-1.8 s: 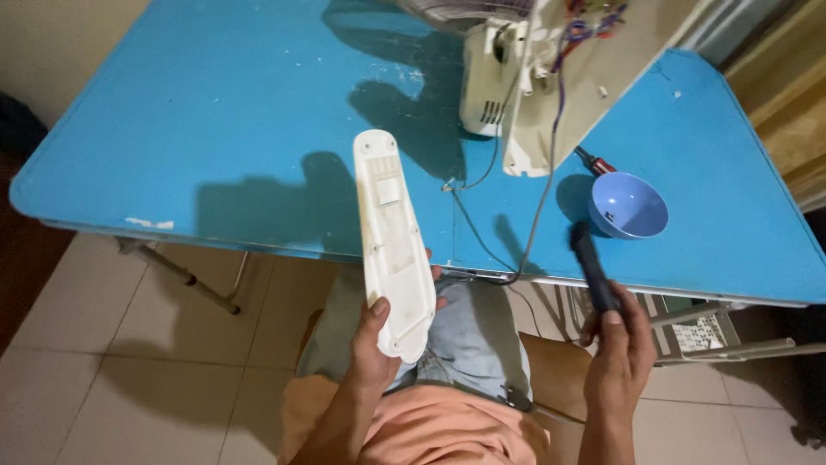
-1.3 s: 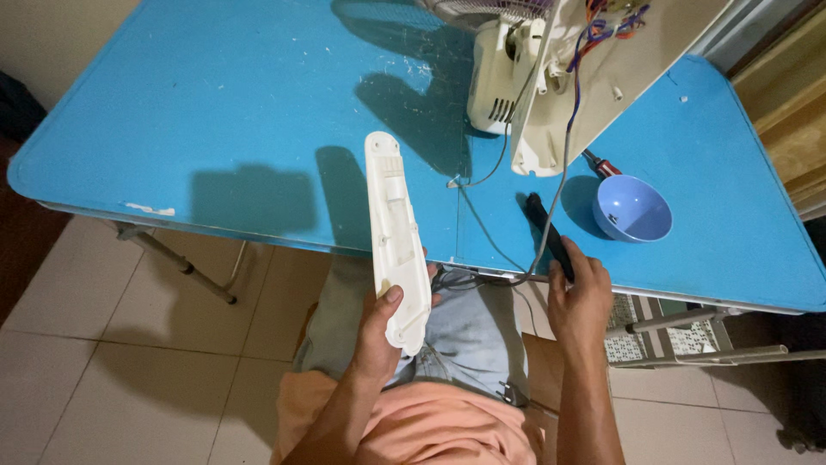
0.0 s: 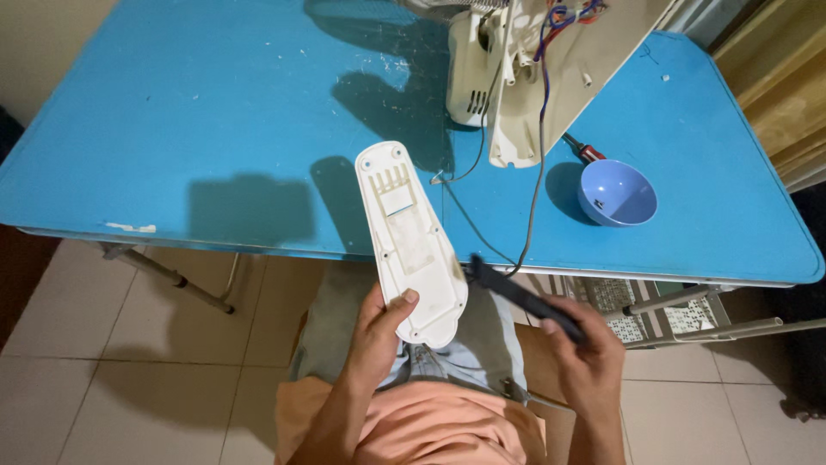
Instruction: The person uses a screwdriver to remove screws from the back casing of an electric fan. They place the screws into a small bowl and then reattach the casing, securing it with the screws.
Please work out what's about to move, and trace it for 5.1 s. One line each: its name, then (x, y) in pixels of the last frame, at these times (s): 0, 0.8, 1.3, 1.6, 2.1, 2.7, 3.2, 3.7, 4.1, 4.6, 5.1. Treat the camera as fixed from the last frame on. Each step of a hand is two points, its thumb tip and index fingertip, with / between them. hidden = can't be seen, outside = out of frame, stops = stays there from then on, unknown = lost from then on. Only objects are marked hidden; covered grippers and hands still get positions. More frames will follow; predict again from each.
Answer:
cream plastic cover plate: (412, 245) (396, 211) (386, 200) stops
black cleaning brush: (525, 300) (615, 163) (606, 98) (627, 74) (600, 79) (628, 191) (543, 221) (533, 201) (536, 200) (554, 198) (554, 198)
left hand: (411, 296)/(417, 271) (378, 216)/(363, 186) (510, 123)/(487, 68) (508, 162)/(490, 107) (508, 170)/(489, 115) (496, 166)/(475, 115) (494, 166)/(470, 115) (488, 157)/(474, 137) (502, 136)/(476, 103) (535, 78)/(509, 15) (528, 53)/(511, 35)
right hand: (546, 323)/(553, 299) (629, 206)/(658, 178) (603, 149)/(641, 114) (616, 142)/(660, 107) (594, 140)/(631, 103) (633, 229)/(653, 207) (546, 240)/(554, 220) (538, 234)/(543, 207) (552, 224)/(555, 208) (525, 248)/(500, 243) (500, 238)/(487, 227)

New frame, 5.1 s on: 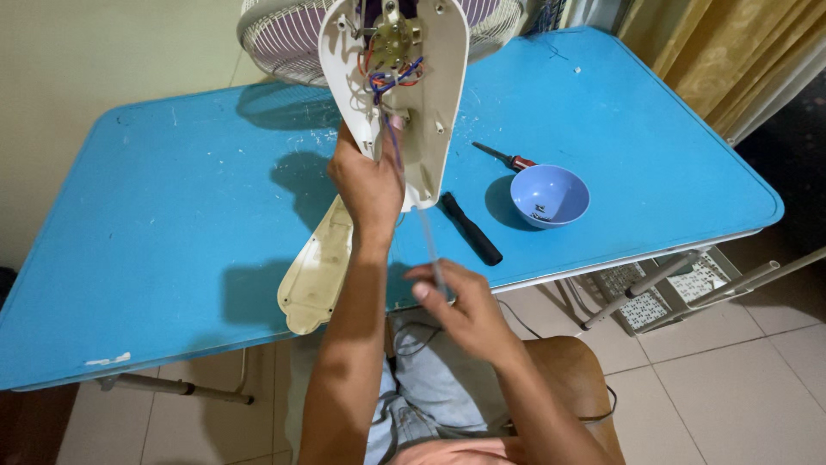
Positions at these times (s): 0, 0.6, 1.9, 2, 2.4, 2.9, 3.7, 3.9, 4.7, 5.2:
gray power cord: (435, 261) (462, 233) (471, 241) stops
small dark cord clamp: hidden hidden hidden hidden hidden hidden (562, 203) (560, 216) (555, 265) (557, 267)
left hand: (392, 118)/(374, 106) (392, 127)/(377, 109) (402, 242)/(383, 232) (454, 265)/(451, 251) (582, 281)/(581, 260) (569, 273)/(561, 255) (562, 247)/(550, 223) (556, 230)/(553, 211) (554, 266)/(552, 257) (554, 267)/(559, 251)
right hand: (419, 287)/(411, 277) (473, 210)/(451, 206) (566, 227)/(565, 217) (592, 220)/(592, 209) (584, 210)/(577, 199) (562, 227)/(551, 224) (564, 213)/(567, 193) (565, 223)/(569, 202) (554, 288)/(565, 270) (566, 283)/(570, 268)

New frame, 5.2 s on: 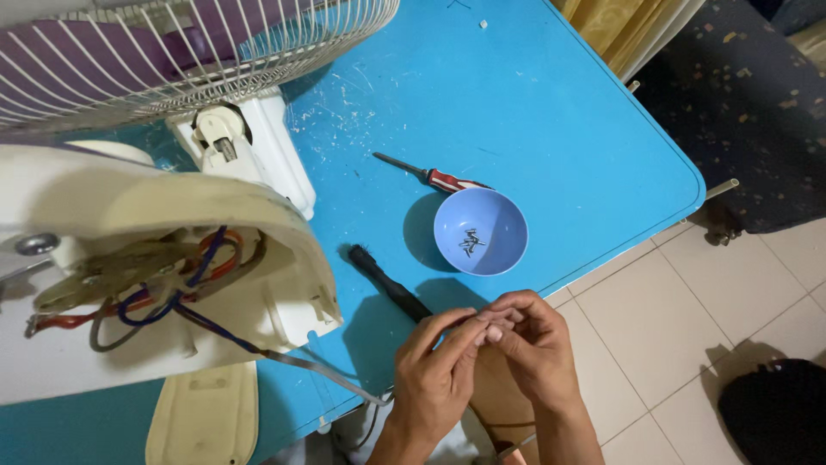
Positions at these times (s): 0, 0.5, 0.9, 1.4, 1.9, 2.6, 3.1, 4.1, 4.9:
small dark cord clamp: (481, 321) (482, 323) (484, 325) (476, 318) (477, 319) (476, 324) (467, 328) (463, 336) (432, 373)
left hand: (477, 333)/(481, 314) (487, 333)/(487, 317) (487, 332)/(478, 311) (479, 324)/(469, 310) (475, 328)/(469, 315) (474, 332)/(471, 314) (465, 335)/(464, 318) (473, 346)/(458, 315) (463, 395)/(447, 355)
right hand: (494, 330)/(496, 309) (502, 329)/(505, 301) (501, 325)/(504, 301) (513, 306)/(516, 286) (521, 282)/(518, 265) (529, 286)/(527, 269) (488, 256)/(479, 251) (488, 350)/(485, 336) (485, 407)/(461, 384)

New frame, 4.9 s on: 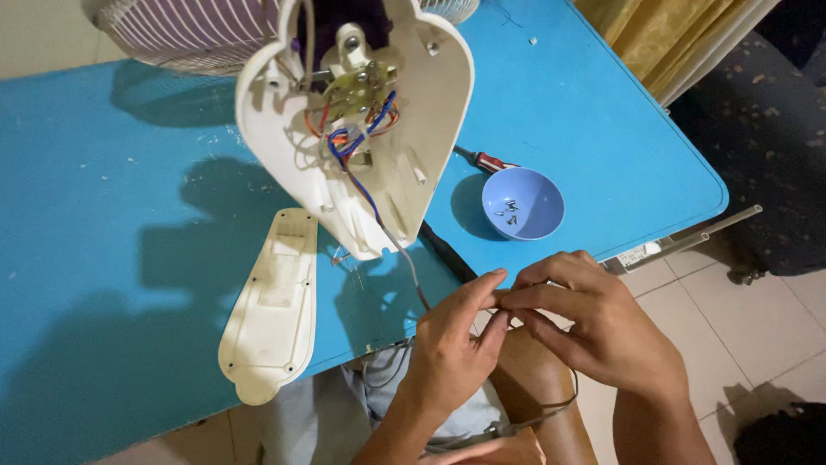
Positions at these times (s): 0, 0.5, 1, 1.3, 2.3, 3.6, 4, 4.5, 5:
gray power cord: (417, 284) (417, 284) (417, 284) (402, 282) (533, 262) (368, 284) (446, 253) (424, 244) (471, 323)
small dark cord clamp: (481, 294) (464, 308) (416, 286) (382, 291) (379, 271) (343, 255) (394, 249) (380, 198) (365, 211)
left hand: (507, 313)/(498, 271) (468, 320)/(449, 274) (406, 300)/(403, 283) (373, 295)/(369, 278) (376, 276)/(365, 246) (335, 268)/(313, 238) (389, 257)/(381, 242) (374, 208)/(366, 194) (359, 222)/(350, 207)
right hand: (525, 322)/(507, 297) (487, 319)/(479, 309) (424, 293)/(425, 271) (411, 309)/(412, 288) (540, 356)/(557, 294) (380, 301)/(381, 287) (447, 274)/(447, 256) (439, 262)/(439, 234) (379, 245)/(382, 194)

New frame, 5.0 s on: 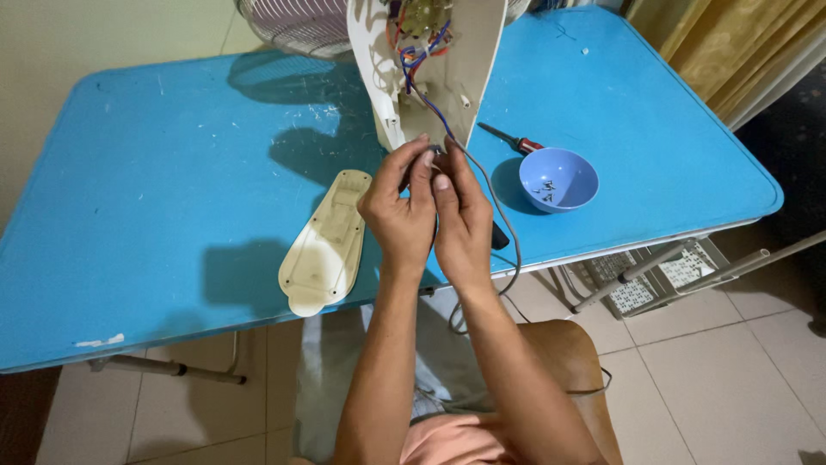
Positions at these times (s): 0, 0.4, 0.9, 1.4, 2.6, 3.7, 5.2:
small dark cord clamp: (432, 149) (427, 150) (429, 151) (428, 146) (444, 162) hidden (430, 228)
left hand: (427, 156)/(422, 142) (423, 156)/(415, 136) (423, 157)/(422, 141) (420, 153)/(411, 137) (436, 171)/(434, 161) (421, 217)/(428, 201) (435, 229)/(432, 216)
right hand: (440, 178)/(446, 140) (437, 156)/(431, 142) (439, 156)/(437, 144) (440, 155)/(441, 144) (456, 167)/(457, 154) (454, 200)/(429, 180) (459, 250)/(454, 234)

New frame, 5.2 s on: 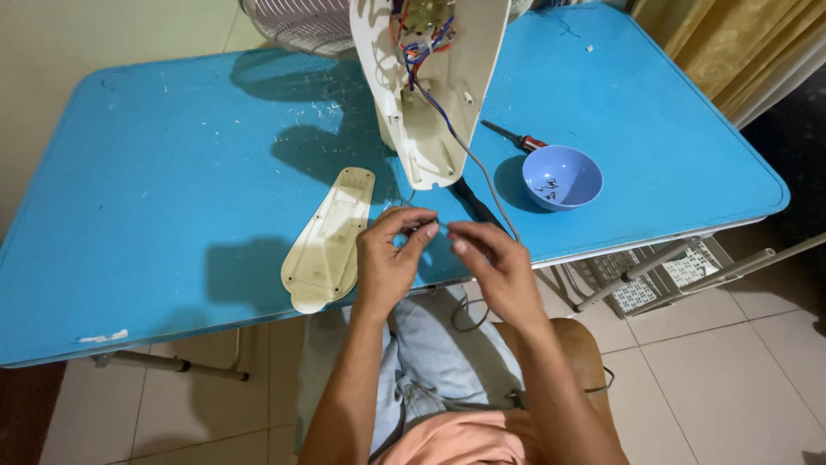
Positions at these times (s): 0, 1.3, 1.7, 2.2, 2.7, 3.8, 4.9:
red-handled screwdriver: (521, 141) (519, 114) (591, 92) (536, 239) (510, 209) (492, 156) (493, 155)
small dark cord clamp: (430, 225) (441, 129) (443, 122) (438, 118) stops
left hand: (435, 226)/(432, 212) (448, 134)/(429, 127) (448, 120)/(435, 112) (444, 114)/(434, 118) (438, 116)/(432, 114) (446, 121)/(437, 112) (444, 122)/(436, 112)
right hand: (459, 247)/(454, 231) (522, 122)/(532, 120) (600, 105)/(598, 108) (548, 259)/(542, 244) (517, 238)/(519, 195) (507, 180)/(503, 159) (512, 178)/(500, 158)

